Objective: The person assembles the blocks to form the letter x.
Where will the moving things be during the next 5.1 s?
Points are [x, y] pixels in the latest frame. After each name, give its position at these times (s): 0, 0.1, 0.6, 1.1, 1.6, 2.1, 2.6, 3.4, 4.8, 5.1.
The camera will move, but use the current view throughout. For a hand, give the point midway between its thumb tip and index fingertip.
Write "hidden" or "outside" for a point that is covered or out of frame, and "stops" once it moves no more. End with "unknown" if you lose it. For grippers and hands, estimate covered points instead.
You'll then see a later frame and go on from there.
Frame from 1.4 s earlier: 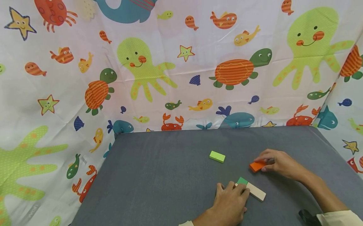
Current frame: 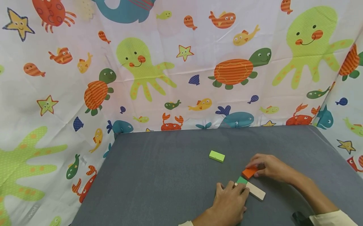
left hand: [249, 198] [249, 198] [249, 198] [249, 198] [249, 198] [249, 197] [249, 197] [242, 179] [219, 157] [218, 156]
right hand: [249, 171] [249, 172] [248, 172] [247, 173] [246, 172] [245, 171] [246, 170] [247, 172] [245, 183] [245, 183]

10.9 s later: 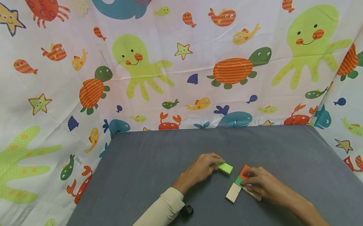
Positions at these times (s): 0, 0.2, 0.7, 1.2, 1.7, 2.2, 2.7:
lime green rectangular block: [225, 168] [226, 169] [227, 172] [228, 174] stops
left hand: [222, 163] [223, 165] [224, 168] [226, 170] stops

